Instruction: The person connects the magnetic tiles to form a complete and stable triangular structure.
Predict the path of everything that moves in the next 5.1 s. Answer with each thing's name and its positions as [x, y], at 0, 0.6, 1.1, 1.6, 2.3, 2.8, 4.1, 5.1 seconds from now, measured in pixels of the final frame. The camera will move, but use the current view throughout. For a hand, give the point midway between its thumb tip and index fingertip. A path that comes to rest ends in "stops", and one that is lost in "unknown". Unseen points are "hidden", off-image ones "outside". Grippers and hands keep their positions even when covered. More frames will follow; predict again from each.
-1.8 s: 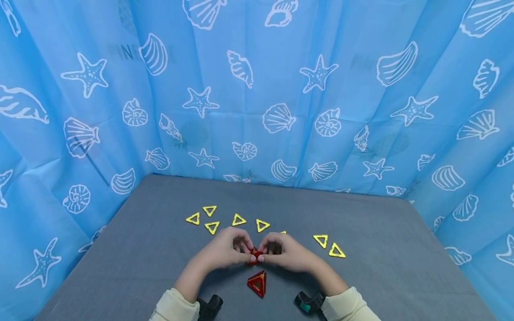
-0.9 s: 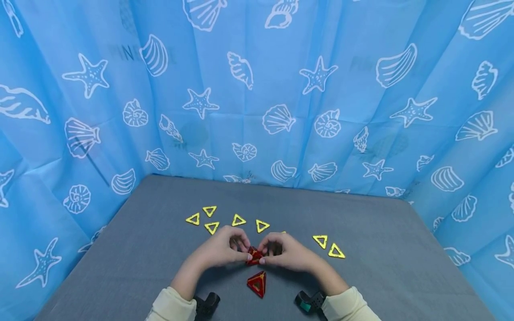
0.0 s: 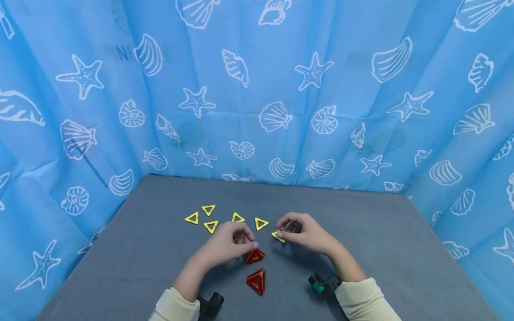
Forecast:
yellow and red triangular tile: [320, 237] [320, 237] [320, 237] [320, 237] [305, 237] [291, 239] [287, 240] [283, 250]
left hand: [261, 244] [278, 234] [287, 230] [285, 239] stops
right hand: [283, 232] [309, 221] [322, 228] [327, 238] [311, 240] [296, 242] [292, 237] [303, 234]

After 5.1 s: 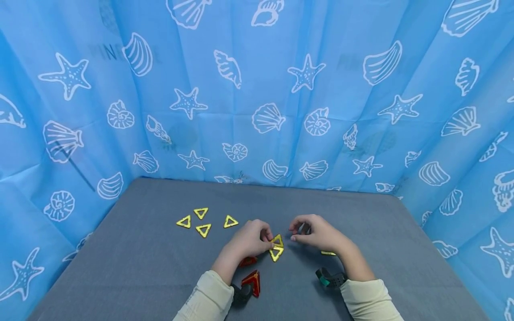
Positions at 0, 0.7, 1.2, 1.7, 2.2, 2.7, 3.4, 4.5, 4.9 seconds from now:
yellow and red triangular tile: [328, 251] [328, 249] [327, 248] [309, 248] [286, 250] [286, 249] [280, 242] stops
right hand: [296, 236] [332, 246] [335, 250] [315, 250] [295, 252] [294, 252] [287, 245] stops

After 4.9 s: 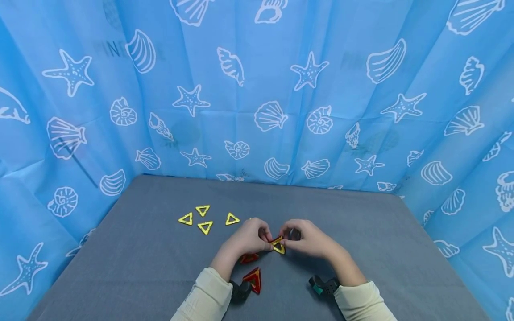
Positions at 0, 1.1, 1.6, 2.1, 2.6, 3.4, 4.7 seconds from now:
yellow and red triangular tile: hidden [255, 224] [256, 228] [261, 232] [268, 238] [277, 239] [279, 241]
left hand: [277, 246] [261, 222] [263, 231] [267, 234] [273, 238] [279, 236] [282, 244]

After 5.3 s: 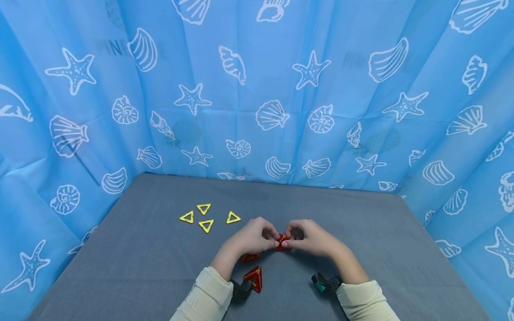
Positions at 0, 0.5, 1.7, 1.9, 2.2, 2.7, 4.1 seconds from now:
left hand: [283, 244] [283, 244] [265, 229] [243, 222] [216, 222] [210, 224] [214, 233]
right hand: [291, 243] [290, 243] [293, 241] [288, 235] [271, 225] [243, 212] [238, 222]

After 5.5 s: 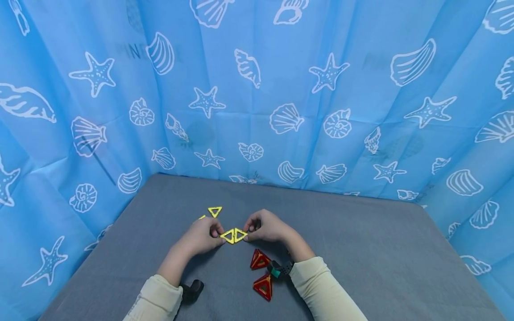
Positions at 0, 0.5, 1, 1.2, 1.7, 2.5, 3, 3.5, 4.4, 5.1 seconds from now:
yellow and red triangular tile: [202, 218] [202, 218] [202, 218] [202, 218] [201, 222] [201, 225] [205, 228] [209, 226] [221, 230] [226, 233]
left hand: [228, 239] [228, 239] [229, 239] [229, 239] [207, 220] [207, 227] [212, 229] [214, 227] [225, 231] [230, 234]

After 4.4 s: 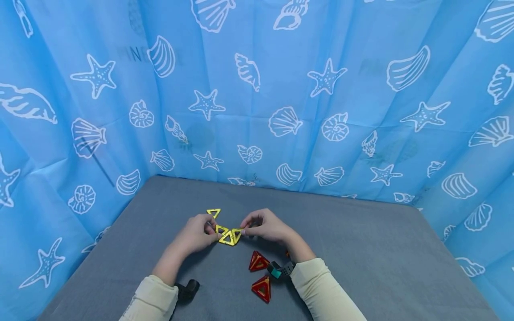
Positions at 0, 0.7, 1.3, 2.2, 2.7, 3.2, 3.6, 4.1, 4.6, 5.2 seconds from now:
yellow and red triangular tile: [221, 231] [225, 234] [228, 236] [229, 236] [229, 239] stops
yellow and red triangular tile: [214, 212] [214, 212] [214, 212] [214, 212] [214, 212] [214, 212] [214, 213] [211, 225] [211, 231] [212, 229]
left hand: [224, 233] [229, 235] [230, 237] [230, 235] [223, 229] [218, 223] [222, 225] [215, 231] stops
right hand: [247, 230] [246, 229] [244, 230] [241, 233] [242, 237] stops

